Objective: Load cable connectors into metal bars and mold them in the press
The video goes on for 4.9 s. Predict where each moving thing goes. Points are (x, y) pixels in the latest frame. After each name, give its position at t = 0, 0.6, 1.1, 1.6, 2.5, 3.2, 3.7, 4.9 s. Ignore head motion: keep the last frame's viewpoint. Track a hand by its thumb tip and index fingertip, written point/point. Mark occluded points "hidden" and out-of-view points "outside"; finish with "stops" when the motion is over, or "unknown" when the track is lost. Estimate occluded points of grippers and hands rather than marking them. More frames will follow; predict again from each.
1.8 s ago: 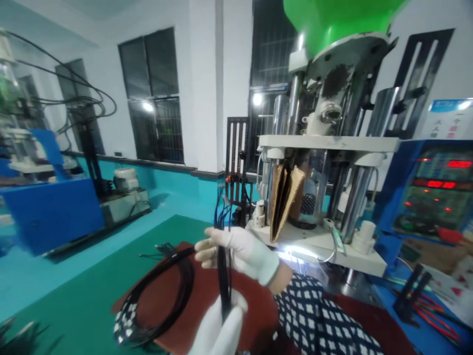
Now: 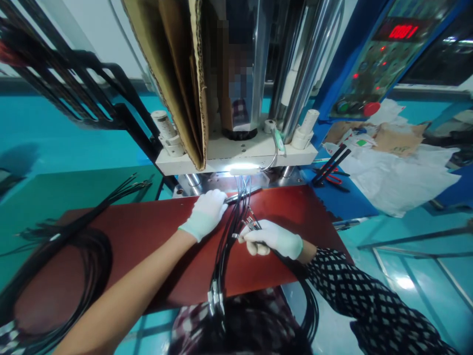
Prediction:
black cable bundle with bare metal connectors: (290, 264) (271, 270) (266, 284) (257, 290) (256, 280) (262, 276) stops
long metal connector bar: (235, 199) (201, 228) (215, 230) (205, 227) (208, 227) (212, 226) (213, 228) (216, 230)
left hand: (230, 202)/(228, 202) (202, 216)/(212, 231) (219, 210)/(222, 228) (209, 210)/(210, 225) (213, 213)/(213, 231) (217, 216)/(214, 232) (216, 216)/(216, 235) (220, 220)/(215, 236)
right hand: (242, 236)/(239, 243) (223, 242)/(226, 258) (216, 254)/(225, 266) (208, 252)/(213, 261) (213, 250)/(223, 258) (225, 252)/(222, 253) (219, 247)/(223, 250) (222, 236)/(235, 249)

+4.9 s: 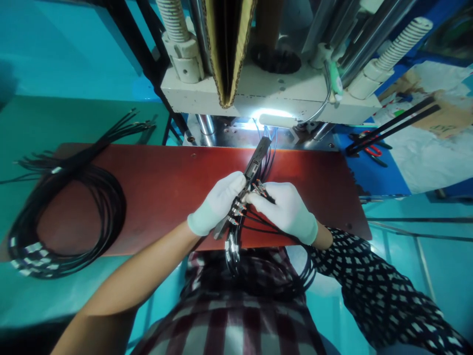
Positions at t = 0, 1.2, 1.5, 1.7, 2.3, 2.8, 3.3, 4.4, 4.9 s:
black cable bundle with bare metal connectors: (290, 239) (293, 234) (292, 233) stops
long metal connector bar: (242, 187) (244, 188) (245, 189) (246, 191) (248, 192) (248, 192) (248, 192) (244, 195) (245, 199)
left hand: (248, 176)/(240, 193) (249, 180)/(245, 194) (249, 179)/(244, 194) (251, 181)/(242, 196) (254, 185)/(245, 199) (252, 184)/(246, 198) (254, 185)/(242, 199) (254, 185)/(244, 199) (257, 191)/(246, 203)
right hand: (247, 195)/(260, 209) (258, 193)/(260, 199) (255, 194)/(262, 207) (255, 188)/(259, 197) (269, 189)/(263, 190) (264, 184)/(276, 195) (268, 187)/(266, 196) (282, 180)/(267, 190) (274, 183)/(280, 200)

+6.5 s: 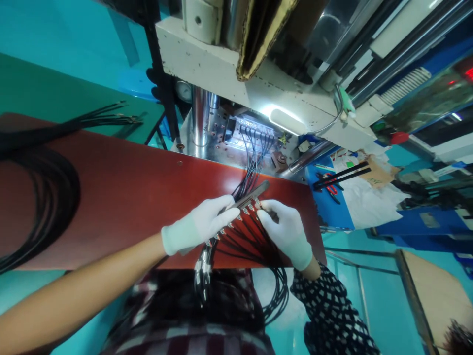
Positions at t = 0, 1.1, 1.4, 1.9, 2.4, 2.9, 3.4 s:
black cable bundle with bare metal connectors: (260, 248) (254, 249) (252, 250) (245, 254) (240, 255) (239, 253) (236, 253)
right hand: (260, 209)/(255, 210) (256, 211)/(257, 213) (252, 212)/(253, 219) (242, 218)/(246, 224) (231, 226)/(235, 229) (223, 233)/(229, 236) (215, 243)/(222, 244)

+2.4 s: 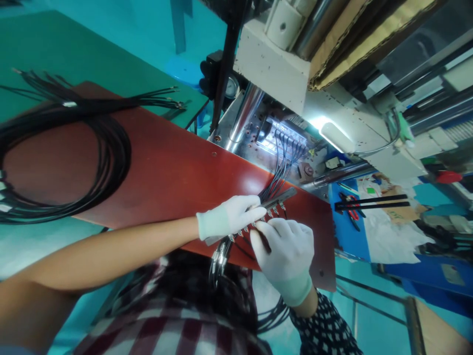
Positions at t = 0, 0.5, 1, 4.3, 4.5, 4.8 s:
black cable bundle with bare metal connectors: (255, 256) (255, 255) (250, 254) (275, 245) stops
long metal connector bar: (253, 213) (254, 212) (254, 213) (273, 209) stops
black cable bundle with molded ends and white labels: (222, 250) (222, 250) (222, 250) (162, 187) (175, 164) (175, 164)
long metal connector bar: (289, 135) (289, 135) (289, 135) (255, 175) (255, 172) (257, 170)
small pale plastic molding runner: hidden hidden hidden (255, 176) (256, 174) (264, 169)
left hand: (266, 209)/(252, 217) (265, 208)/(251, 216) (265, 206)/(252, 215) (202, 135)/(191, 127) (243, 169)/(245, 163) (248, 169)/(248, 165)
right hand: (255, 226)/(258, 230) (247, 231)/(251, 236) (237, 239)/(243, 242) (265, 181)/(264, 178) (265, 178)/(263, 174) (275, 165)/(270, 170)

